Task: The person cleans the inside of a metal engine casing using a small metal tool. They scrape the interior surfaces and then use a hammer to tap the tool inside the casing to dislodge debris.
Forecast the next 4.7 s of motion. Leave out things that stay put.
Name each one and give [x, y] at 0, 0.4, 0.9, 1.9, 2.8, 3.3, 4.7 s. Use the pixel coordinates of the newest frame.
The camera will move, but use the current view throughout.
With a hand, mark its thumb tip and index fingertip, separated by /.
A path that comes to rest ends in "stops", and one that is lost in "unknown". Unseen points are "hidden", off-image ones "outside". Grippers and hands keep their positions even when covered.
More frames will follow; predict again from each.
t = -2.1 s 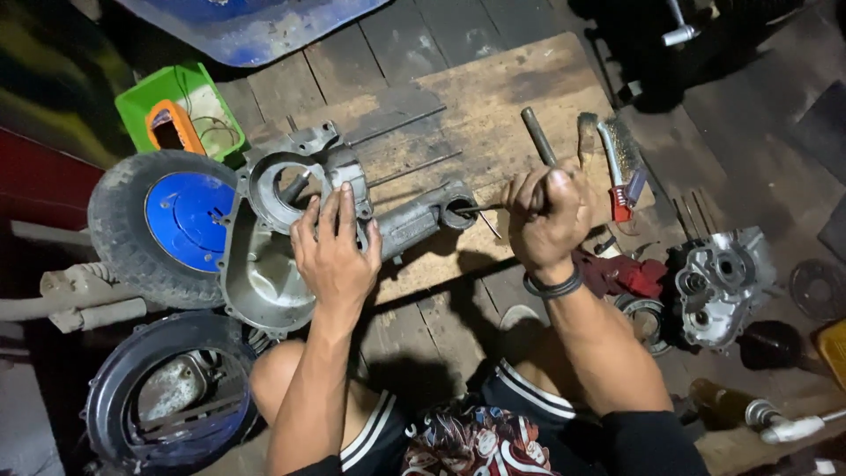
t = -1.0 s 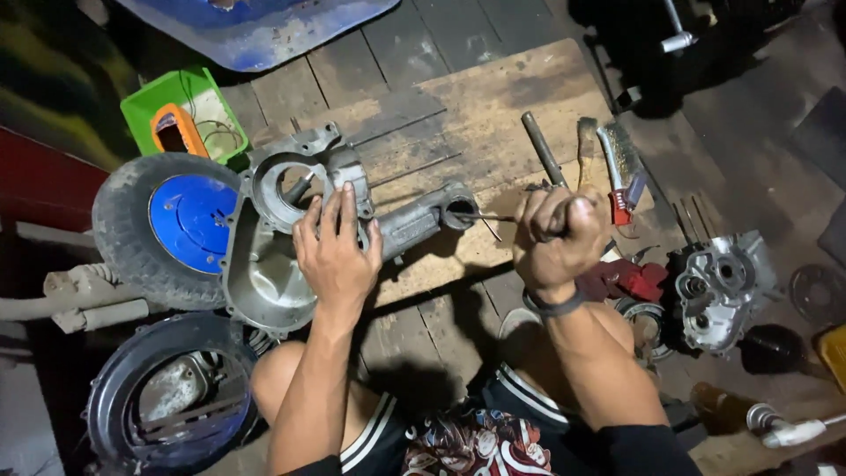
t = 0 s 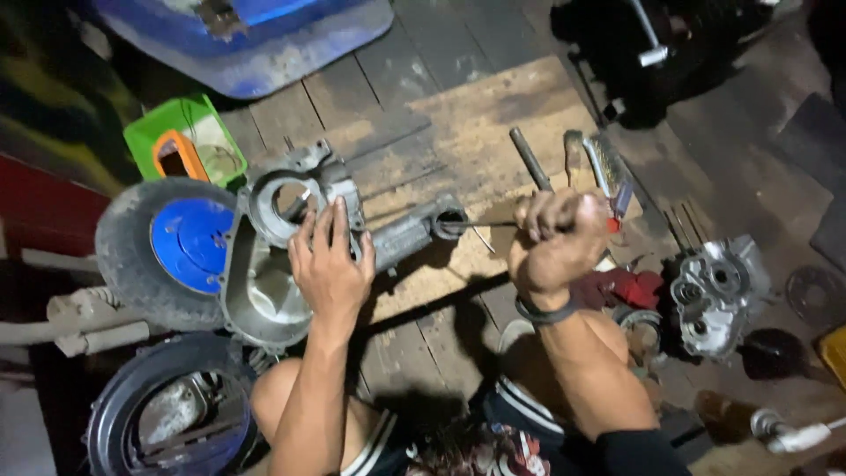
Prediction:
screwdriver with dark brown handle: [518, 223] [514, 219] [510, 221] [514, 225] [482, 232] [484, 238] [527, 215]
right hand: [592, 200]/[568, 225] [575, 185]/[560, 213] [562, 186]/[538, 216] [565, 198]/[554, 225] [497, 220]/[497, 243] [498, 225]/[498, 256] [614, 160]/[585, 178]

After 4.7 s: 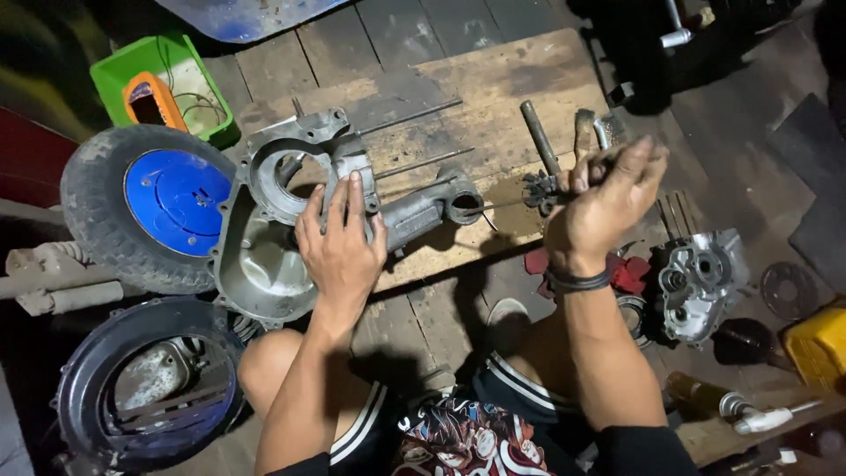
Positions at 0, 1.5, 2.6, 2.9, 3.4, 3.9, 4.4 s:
screwdriver with dark brown handle: [553, 194] [527, 223] [513, 223] [516, 213] [515, 216] [485, 230] [515, 199]
right hand: [656, 142]/[620, 159] [592, 219]/[579, 239] [545, 225]/[560, 249] [564, 215]/[559, 235] [558, 217]/[559, 240] [469, 241]/[494, 256] [523, 190]/[526, 213]

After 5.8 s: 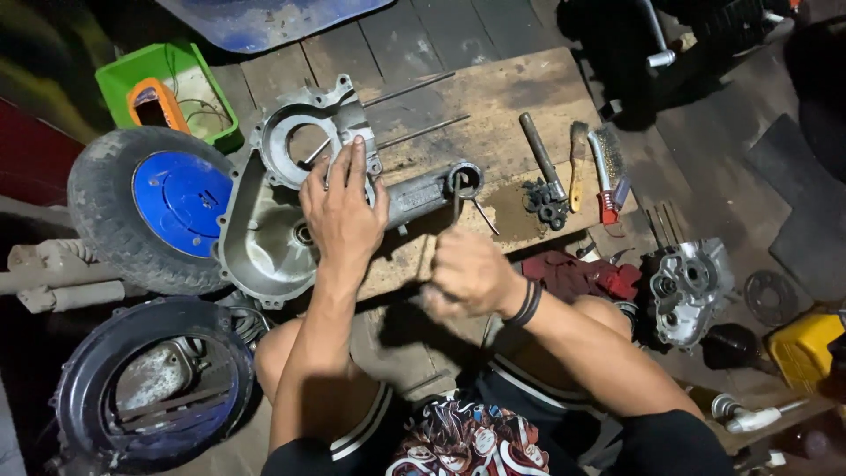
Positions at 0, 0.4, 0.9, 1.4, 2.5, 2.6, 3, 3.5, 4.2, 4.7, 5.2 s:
screwdriver with dark brown handle: [453, 235] [512, 200] [492, 162] [542, 147] [547, 221] [550, 222] [546, 224] [542, 223] [548, 218] [526, 216] [494, 213]
left hand: [377, 183]/[361, 141] [375, 184]/[362, 143] [379, 189]/[366, 147] [383, 191]/[362, 152] [378, 201]/[368, 162] [379, 202]/[369, 164] [379, 201]/[366, 163] [377, 200]/[365, 162] [381, 208]/[368, 172] stops
right hand: [430, 294]/[446, 285] [527, 205]/[526, 219] [484, 135]/[499, 134] [572, 83]/[587, 86] [559, 213]/[559, 227] [563, 211]/[560, 227] [560, 214]/[557, 236] [558, 208]/[554, 233] [550, 213]/[572, 230] [533, 203]/[545, 225] [483, 221]/[508, 223]

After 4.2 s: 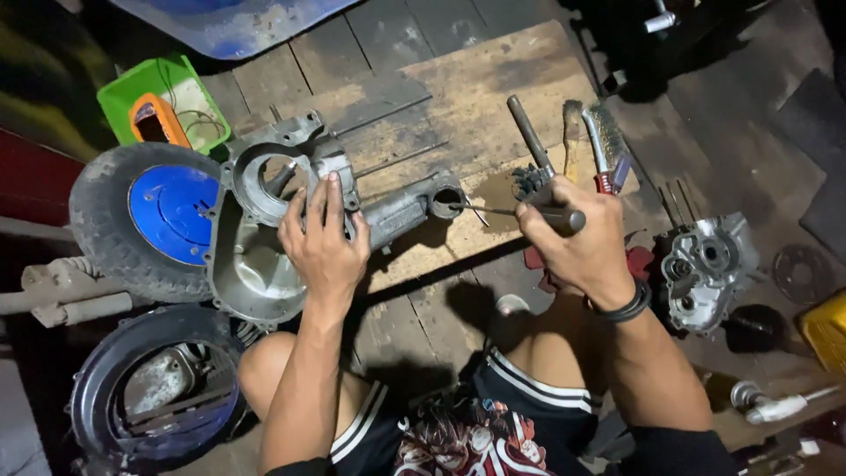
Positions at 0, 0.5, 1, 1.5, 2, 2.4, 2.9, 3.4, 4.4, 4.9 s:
screwdriver with dark brown handle: [521, 214] [500, 214] [463, 213] [465, 198] [472, 201] [469, 202] [460, 187] [404, 233] [424, 235] [425, 234]
right hand: [522, 209]/[547, 226] [506, 199]/[520, 221] [452, 222]/[478, 222] [458, 197]/[473, 191] [461, 213]/[481, 205] [450, 203]/[448, 187] [445, 173]/[459, 194] [378, 227]/[405, 235] [383, 278]/[406, 279] [383, 272]/[403, 278]

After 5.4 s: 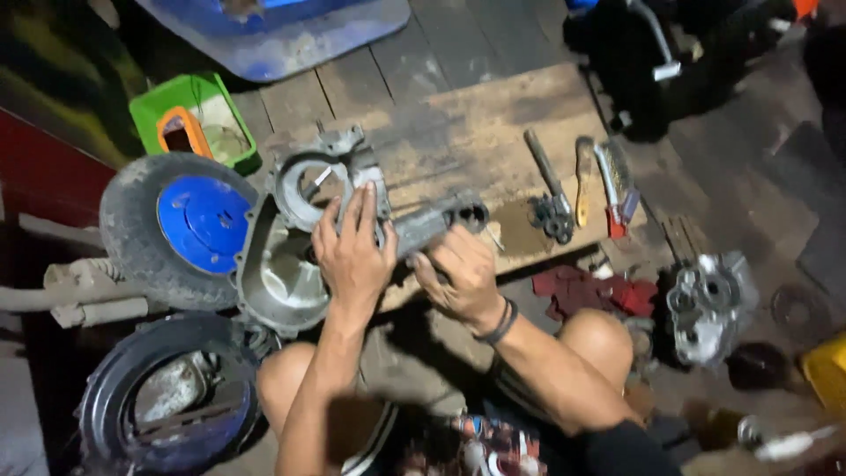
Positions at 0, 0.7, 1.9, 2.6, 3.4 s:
screwdriver with dark brown handle: [449, 251] [495, 194] [475, 198] [472, 195] [484, 198]
right hand: [416, 254]/[433, 269] [511, 170]/[497, 181] [465, 174]/[465, 179] [463, 177]/[469, 181] [479, 172]/[481, 183]

